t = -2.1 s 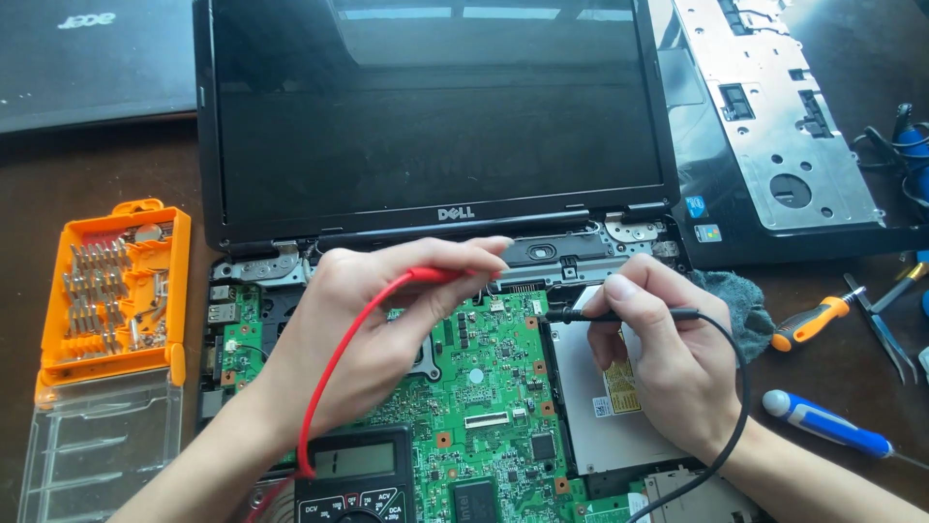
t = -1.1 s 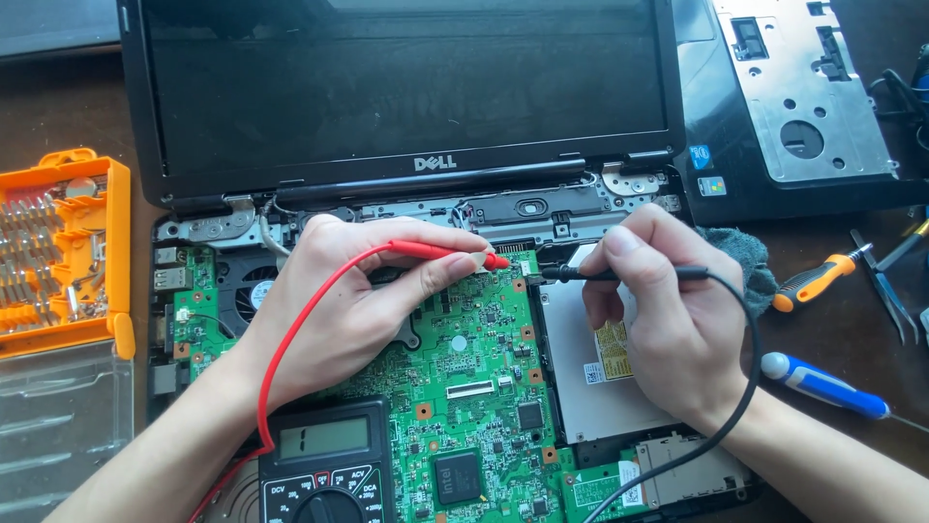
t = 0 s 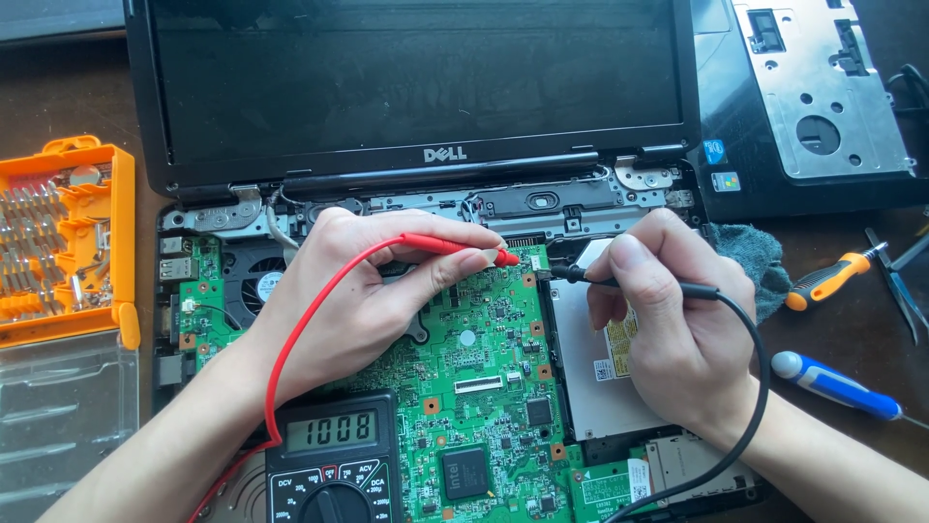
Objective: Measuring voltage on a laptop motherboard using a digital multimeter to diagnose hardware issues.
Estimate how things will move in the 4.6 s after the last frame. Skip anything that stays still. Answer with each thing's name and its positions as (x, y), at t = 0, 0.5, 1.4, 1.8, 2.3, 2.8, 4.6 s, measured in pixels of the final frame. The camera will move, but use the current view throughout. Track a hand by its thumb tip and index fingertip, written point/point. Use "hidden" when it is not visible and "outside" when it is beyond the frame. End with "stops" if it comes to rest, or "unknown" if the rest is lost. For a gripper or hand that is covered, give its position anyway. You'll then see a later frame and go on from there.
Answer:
red multimeter probe: (459, 248) (445, 234) (448, 240) (446, 240) (312, 239) outside hidden
black multimeter probe: (631, 282) (622, 271) (617, 274) (618, 276) (606, 281) (379, 442) outside
black digital multimeter: (334, 477) (334, 477) (334, 477) (334, 477) (334, 477) outside (634, 360)
left hand: (478, 262)/(498, 243) (472, 242)/(487, 232) (471, 248)/(489, 237) (472, 249)/(490, 239) (370, 248)/(393, 247) outside outside
right hand: (628, 240)/(599, 281) (618, 240)/(587, 274) (613, 239)/(587, 277) (615, 240)/(590, 280) (567, 283)/(577, 258) outside/(350, 486) outside

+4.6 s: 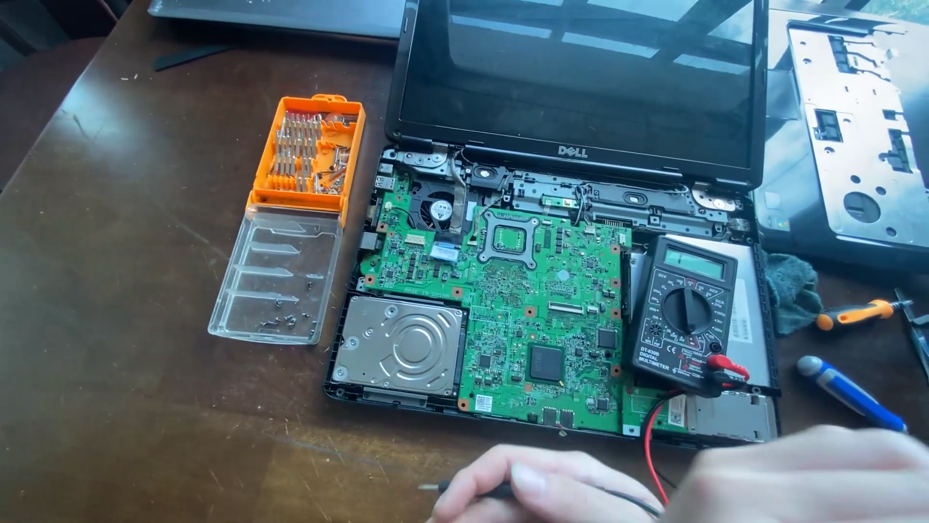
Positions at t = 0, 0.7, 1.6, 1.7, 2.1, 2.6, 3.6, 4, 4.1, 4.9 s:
red multimeter probe: hidden (448, 266) (445, 287) (442, 283) (442, 287) (444, 290) (450, 288) (449, 289) (449, 288) (366, 256)
black multimeter probe: (508, 491) (563, 363) (537, 336) (536, 339) (537, 339) (541, 344) (536, 338) (531, 341) (532, 342) (509, 355)
left hand: (757, 486)/(732, 497) (470, 277)/(473, 269) (463, 291)/(473, 274) (463, 289)/(472, 274) (464, 291)/(473, 277) (469, 294)/(481, 278) (468, 296)/(481, 271) (467, 296)/(481, 272) (467, 296)/(482, 272) (386, 267)/(403, 255)
right hand: (642, 363)/(516, 408) (539, 353)/(528, 323) (525, 354)/(514, 306) (524, 358)/(514, 307) (525, 355)/(515, 305) (532, 343)/(514, 311) (523, 347)/(516, 309) (520, 349)/(512, 314) (519, 350)/(512, 314) (484, 366)/(478, 290)

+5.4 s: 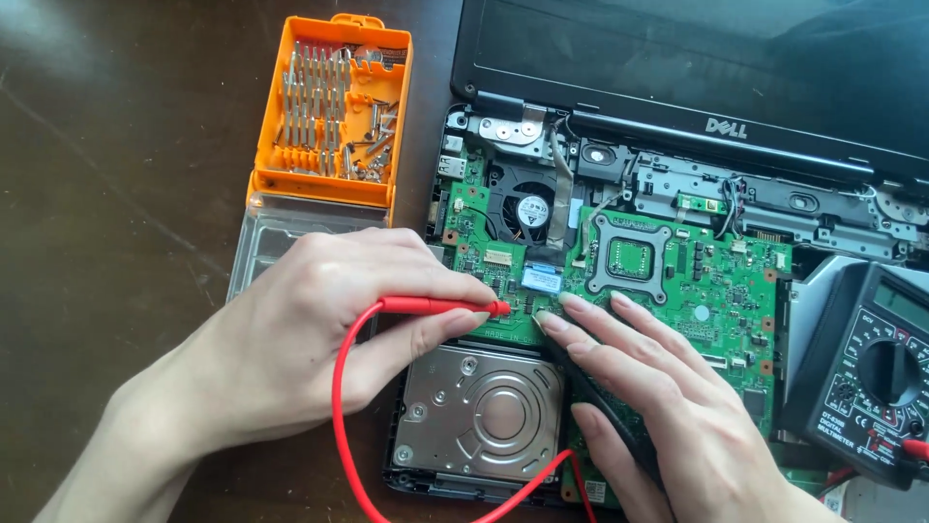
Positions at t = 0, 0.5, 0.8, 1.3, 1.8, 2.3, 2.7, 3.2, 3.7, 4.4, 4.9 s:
red multimeter probe: (443, 307) (443, 308) (357, 306) (337, 306) (373, 309) (462, 296) (466, 298) (438, 299) (460, 304) (439, 292) (445, 284)
black multimeter probe: (595, 397) (584, 389) hidden hidden hidden (610, 379) (609, 377) hidden hidden (595, 393) (576, 385)
left hand: (473, 330)/(498, 302) (466, 327)/(507, 300) (383, 316)/(410, 301) (331, 326)/(366, 295) (377, 331)/(412, 295) (491, 313)/(516, 279) (494, 315)/(516, 279) (478, 305)/(495, 293) (492, 308)/(510, 296) (479, 304)/(485, 292) (479, 300)/(493, 283)
right hand: (585, 407)/(569, 331) (578, 400)/(554, 332) (584, 385)/(561, 353) (618, 393)/(588, 344) (622, 387)/(591, 350) (589, 391)/(585, 323) (584, 388)/(580, 317) (587, 378)/(588, 319) (602, 391)/(590, 328) (565, 406)/(554, 325) (573, 397)/(547, 360)

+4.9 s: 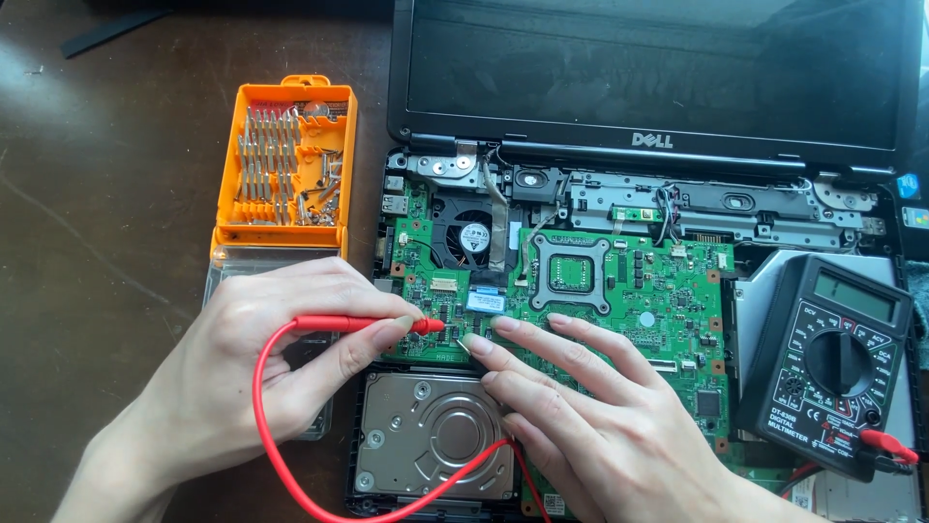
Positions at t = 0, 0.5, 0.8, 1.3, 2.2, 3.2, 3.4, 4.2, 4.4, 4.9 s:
red multimeter probe: (369, 324) (368, 327) (362, 328) (365, 328) (345, 328) stops
left hand: (399, 336)/(419, 318) (399, 336)/(420, 324) (390, 337)/(420, 323) (389, 336)/(419, 327) (377, 336)/(393, 330) (388, 339)/(394, 330) (385, 334)/(398, 331) stops
right hand: (514, 418)/(486, 384) (511, 416)/(486, 383) (506, 417)/(490, 385) (509, 414)/(495, 385) (500, 419)/(469, 374) (500, 417)/(470, 378) (502, 413)/(474, 385) (496, 415)/(480, 382) stops

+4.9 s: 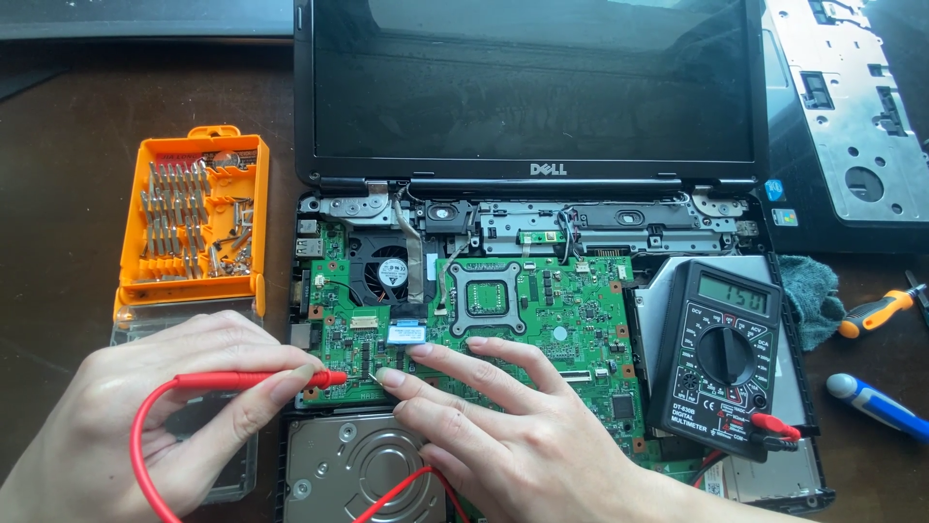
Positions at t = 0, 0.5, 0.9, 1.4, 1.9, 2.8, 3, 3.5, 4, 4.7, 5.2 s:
red multimeter probe: (260, 381) (261, 380) (262, 380) (252, 372) (260, 372) (277, 391) stops
left hand: (296, 387)/(319, 372) (297, 386)/(311, 375) (296, 386)/(309, 377) (292, 371)/(297, 370) (301, 370)/(304, 365) (320, 377)/(317, 384) (319, 383)/(315, 384) (319, 398)/(314, 384) (317, 393)/(315, 383) (318, 381)/(314, 380) (318, 382)/(312, 379)
right hand: (421, 446)/(399, 415) (424, 446)/(401, 416) (422, 452)/(396, 417) (418, 442)/(389, 401) (421, 437)/(395, 413) (408, 426)/(392, 398) (396, 429)/(396, 406) (377, 410)/(416, 423) (379, 412)/(421, 435) (381, 411)/(438, 440) (378, 410)/(437, 439)

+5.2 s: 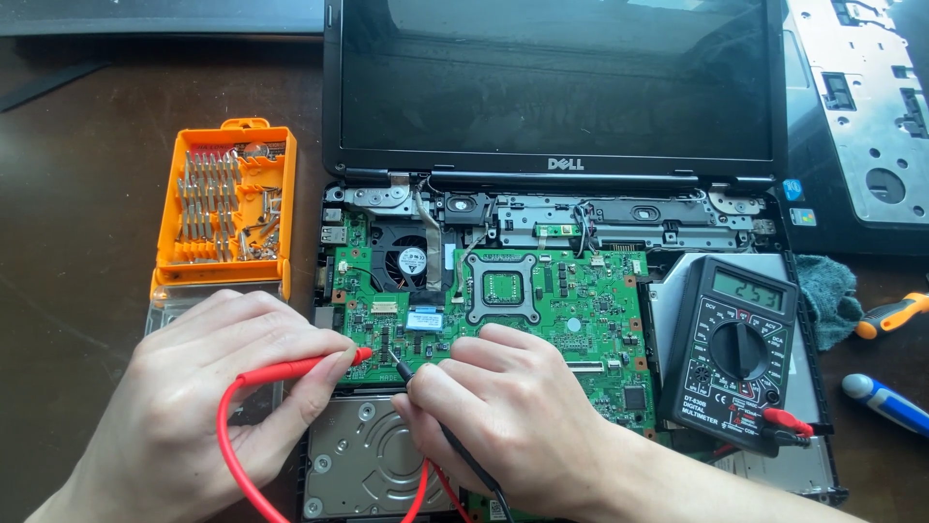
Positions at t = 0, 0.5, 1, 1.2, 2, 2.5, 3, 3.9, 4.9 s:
black multimeter probe: (446, 431) (447, 431) (449, 402) (451, 405) (448, 411) (448, 411) (449, 415) (448, 409) (452, 395)
right hand: (400, 389)/(456, 418) (401, 388)/(447, 417) (401, 383)/(421, 380) (401, 384)/(425, 386) (401, 385)/(430, 393) (404, 383)/(428, 394) (402, 385)/(432, 397) (406, 378)/(436, 396) (407, 376)/(423, 374)

